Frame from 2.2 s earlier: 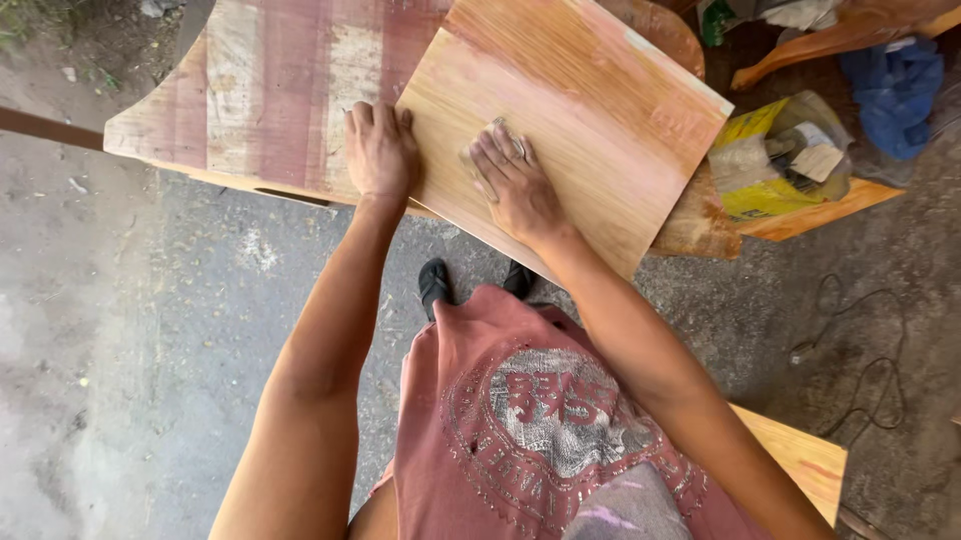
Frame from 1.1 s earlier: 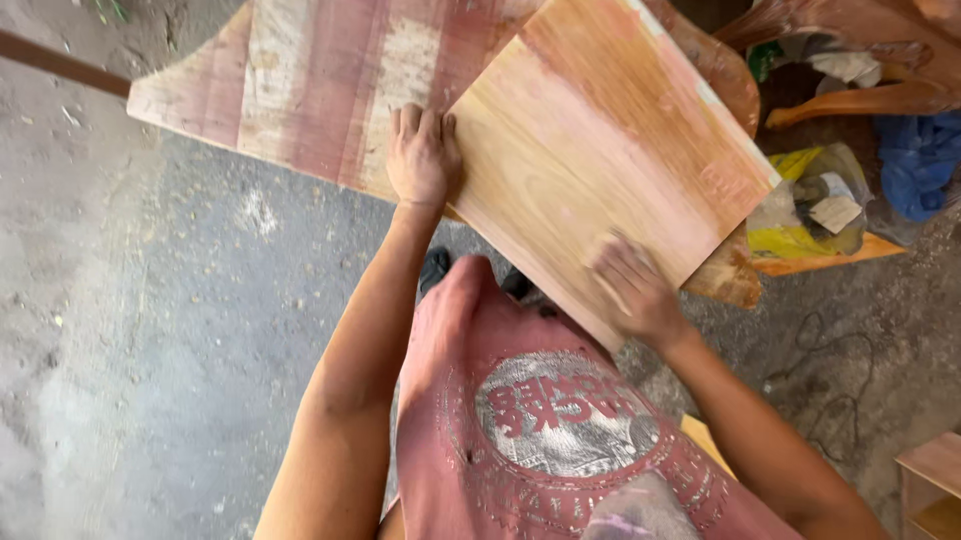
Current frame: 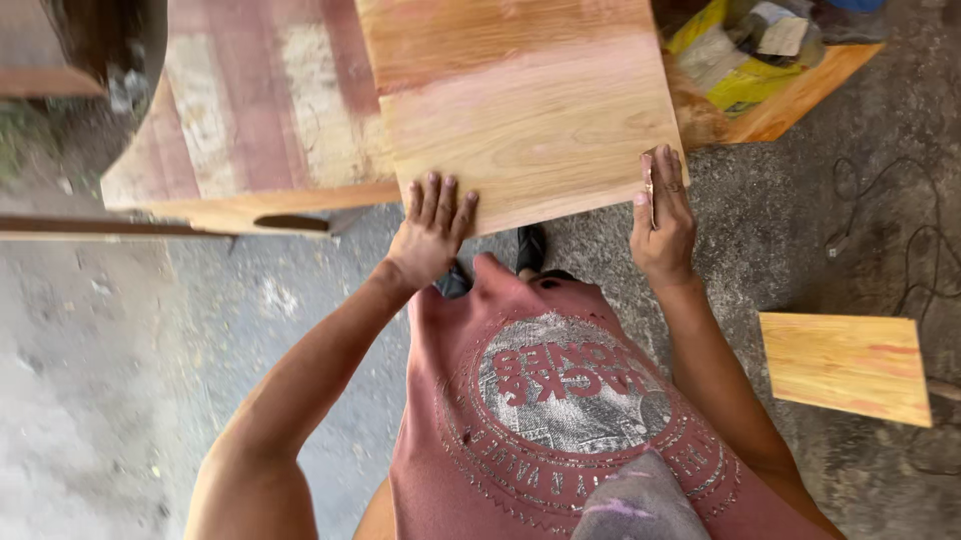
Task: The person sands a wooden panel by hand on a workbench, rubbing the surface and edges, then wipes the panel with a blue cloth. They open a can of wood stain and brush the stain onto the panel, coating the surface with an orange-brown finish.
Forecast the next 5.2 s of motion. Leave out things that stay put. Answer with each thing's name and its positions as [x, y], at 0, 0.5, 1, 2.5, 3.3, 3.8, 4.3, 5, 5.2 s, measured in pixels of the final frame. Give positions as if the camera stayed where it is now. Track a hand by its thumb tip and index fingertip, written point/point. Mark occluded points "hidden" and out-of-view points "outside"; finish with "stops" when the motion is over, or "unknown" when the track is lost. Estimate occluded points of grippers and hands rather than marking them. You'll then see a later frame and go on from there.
two-tone wooden panel: [522, 93] [551, 63] [541, 83] [523, 181] [538, 187] [537, 197] [539, 203] [504, 216] [491, 212]
small folded sandpaper: [650, 183] [657, 137] [667, 78] [501, 254] [597, 244] [552, 269] [604, 275] [581, 173] [574, 141]
left hand: [455, 227]/[473, 182] [433, 156]/[411, 141] [417, 177]/[395, 164] [468, 287]/[458, 284] [457, 288]/[447, 274] [442, 292]/[446, 279] [415, 284]/[415, 281] [442, 252]/[421, 238] [567, 301]/[545, 258]
right hand: [645, 192]/[648, 156] [591, 116]/[614, 64] [633, 103]/[641, 60] [499, 267]/[494, 241] [581, 245]/[571, 221] [540, 288]/[522, 275] [601, 295]/[589, 277] [547, 173]/[535, 151] [563, 147]/[553, 123]

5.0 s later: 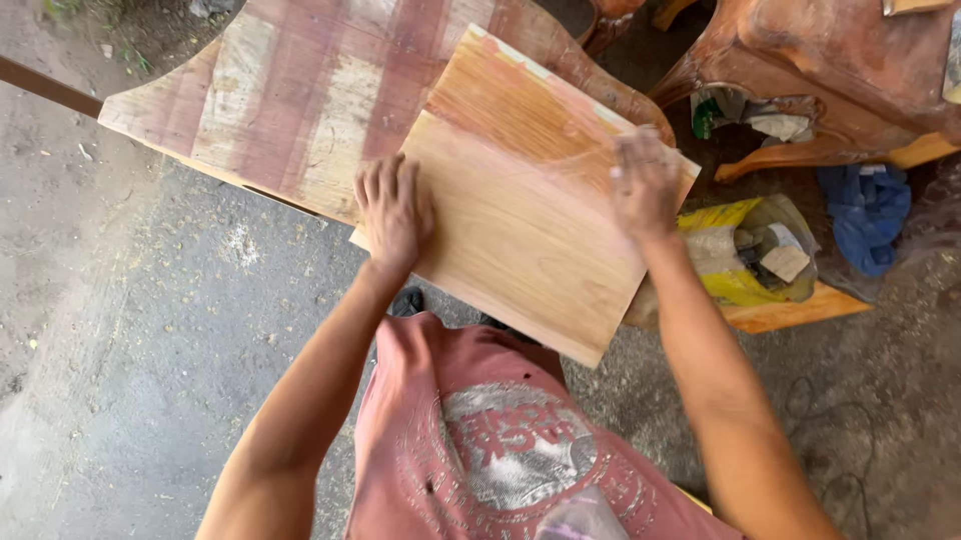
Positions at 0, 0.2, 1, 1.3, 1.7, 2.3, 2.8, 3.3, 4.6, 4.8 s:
two-tone wooden panel: [526, 195] [511, 189] [560, 194] [551, 189] [549, 190] [556, 187] [560, 188] [557, 186] [555, 196] [550, 195]
small folded sandpaper: [641, 185] [652, 143] [627, 159] [619, 164] [612, 169] [602, 175] [593, 181] hidden hidden hidden
left hand: [434, 185]/[418, 152] [549, 328]/[549, 265] [501, 188]/[486, 139] [493, 188]/[470, 139] [486, 191]/[460, 142] [487, 188]/[462, 140] [488, 191]/[461, 143] [485, 191]/[460, 143] [488, 198]/[462, 148] [485, 200]/[458, 152]
right hand: [604, 161]/[604, 126] [636, 144]/[639, 109] [553, 320]/[565, 291] [585, 163]/[590, 127] [582, 147]/[577, 122] [590, 120]/[589, 86] [581, 177]/[565, 152] [565, 280]/[553, 254] [563, 219]/[549, 198] [581, 100]/[581, 71]

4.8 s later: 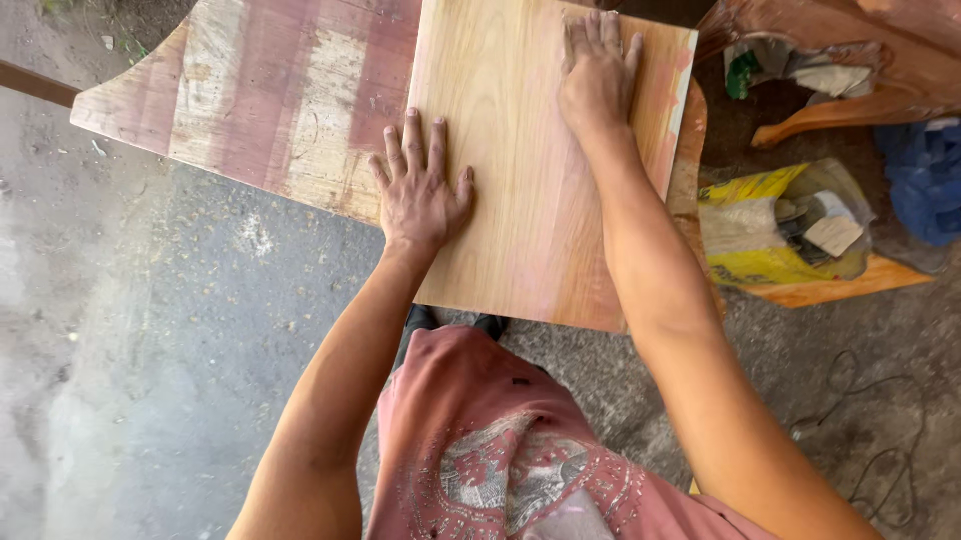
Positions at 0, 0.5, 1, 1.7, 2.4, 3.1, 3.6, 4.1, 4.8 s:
two-tone wooden panel: [544, 162] [551, 164] [553, 170] [551, 168] [559, 171] [566, 166] [561, 167] [557, 169] [559, 190]
small folded sandpaper: hidden hidden hidden [531, 150] hidden hidden [576, 32] [580, 152] [586, 298]
left hand: [467, 172]/[434, 119] [474, 179]/[441, 130] [476, 186]/[444, 136] [475, 187]/[443, 137] [481, 192]/[451, 144] [484, 194]/[452, 144] [477, 186]/[444, 137] [478, 185]/[445, 134] [519, 180]/[482, 114]
right hand: [567, 48]/[567, 13] [549, 111]/[543, 82] [545, 102]/[533, 76] [515, 125]/[509, 103] [523, 89]/[524, 54] [558, 30]/outside [561, 51]/[568, 13] [563, 75]/[568, 34] [567, 306]/[582, 276]

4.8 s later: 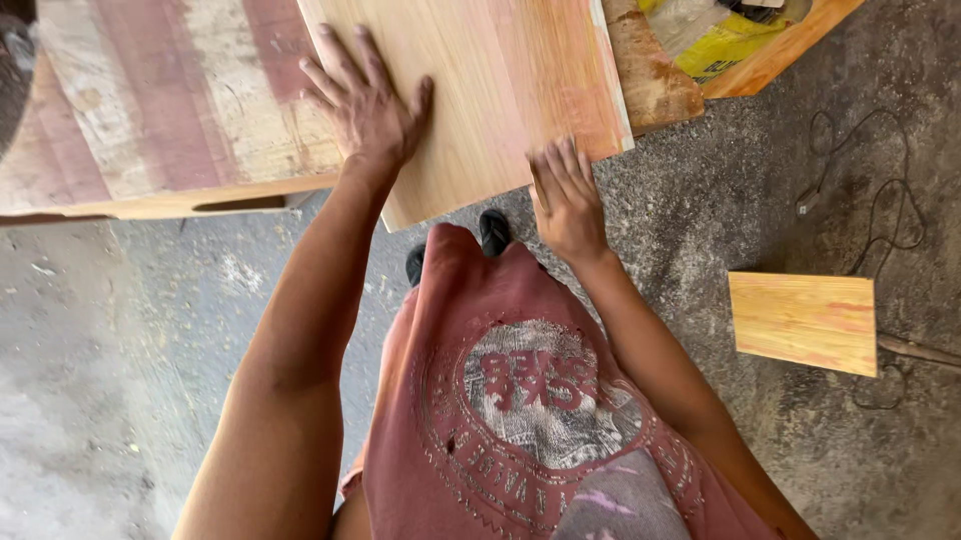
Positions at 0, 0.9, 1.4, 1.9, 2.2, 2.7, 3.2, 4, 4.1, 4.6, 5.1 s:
two-tone wooden panel: [473, 67] [476, 66] [474, 68] [466, 71] [460, 67] [453, 52] [441, 24] [478, 48] [476, 47] [472, 36] [476, 36]
small folded sandpaper: [553, 165] [531, 153] [506, 127] [529, 123] [541, 121] [533, 127] [597, 116] [522, 179] [505, 186] [486, 192] [573, 79]
left hand: [428, 77]/[354, 24] [444, 83]/[375, 23] [442, 77]/[370, 14] [437, 86]/[370, 24] [435, 86]/[366, 25] [435, 78]/[364, 15] [424, 101]/[365, 46] [425, 74]/[393, 25] [420, 80]/[388, 30] stops
right hand: [539, 183]/[538, 145] [518, 167]/[511, 132] [506, 179]/[499, 147] [502, 214]/[493, 195] [533, 151]/[533, 117] [515, 149]/[504, 115] [575, 101]/[577, 55] [517, 203]/[511, 168] [497, 197]/[494, 165] [504, 196]/[488, 188] [532, 106]/[546, 65]

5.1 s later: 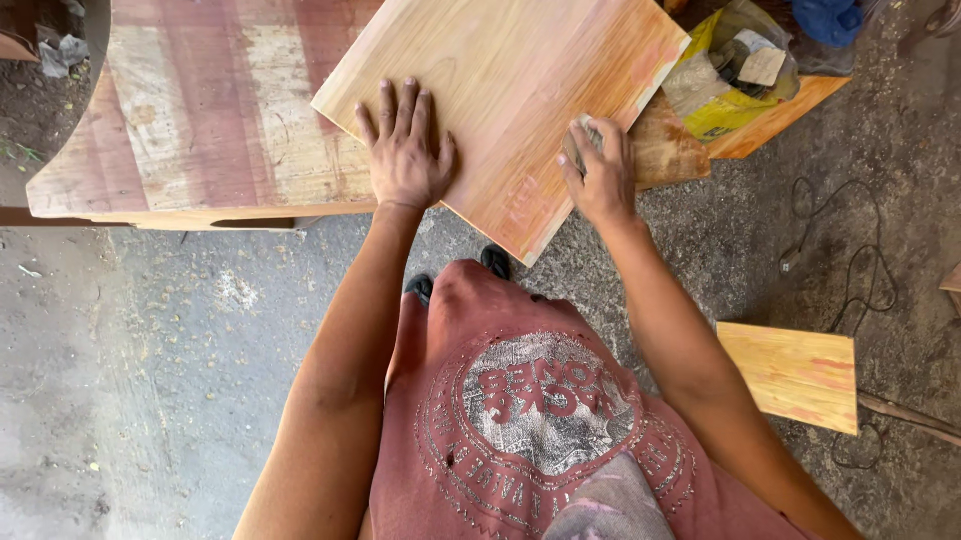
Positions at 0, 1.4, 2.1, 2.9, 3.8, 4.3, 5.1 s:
two-tone wooden panel: [508, 93] [492, 106] [490, 110] [486, 110] [484, 108] [484, 109] [553, 60]
small folded sandpaper: [590, 138] hidden hidden hidden hidden hidden [726, 237]
left hand: [449, 129]/[422, 80] [429, 144]/[402, 99] [422, 153]/[396, 108] [419, 152]/[394, 106] [412, 151]/[388, 108] [413, 152]/[385, 108] [498, 192]/[540, 146]
right hand: [551, 159]/[566, 124] [518, 96]/[519, 90] [563, 123]/[562, 103] [568, 150]/[564, 147] [596, 143]/[592, 147] [557, 168]/[554, 158] [723, 222]/[732, 205]

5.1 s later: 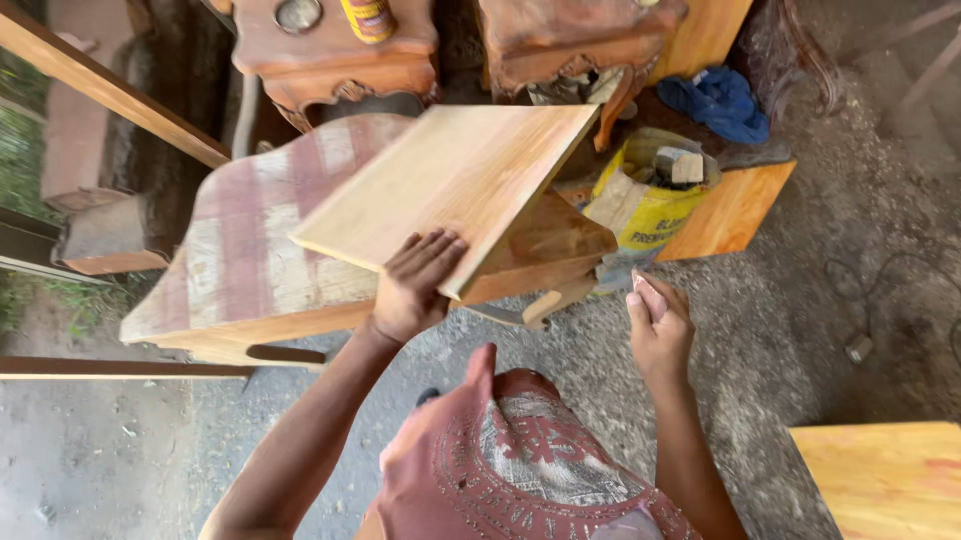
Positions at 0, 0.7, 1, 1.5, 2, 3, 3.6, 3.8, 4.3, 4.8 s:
two-tone wooden panel: [451, 187] [489, 149] [476, 172] [479, 188] [481, 198] [474, 218] [471, 235] [478, 240] [492, 235] [491, 226]
small folded sandpaper: [649, 295] hidden hidden hidden hidden [615, 287] hidden hidden hidden [433, 330]
left hand: [436, 285]/[454, 244] [379, 260]/[373, 244] [394, 265]/[383, 240] [389, 277]/[380, 247] [392, 284]/[383, 255] [445, 333]/[452, 274] [458, 280]/[428, 227] [453, 284]/[429, 231] [455, 279]/[429, 231] [460, 277]/[433, 232]
right hand: [640, 283]/[643, 267] [356, 257]/[327, 250] [415, 177]/[415, 184] [472, 151]/[469, 150] [563, 145]/[559, 124] [608, 292]/[610, 276] [555, 288]/[548, 281] [538, 282]/[536, 276] [480, 329]/[471, 322] [443, 355]/[432, 342]

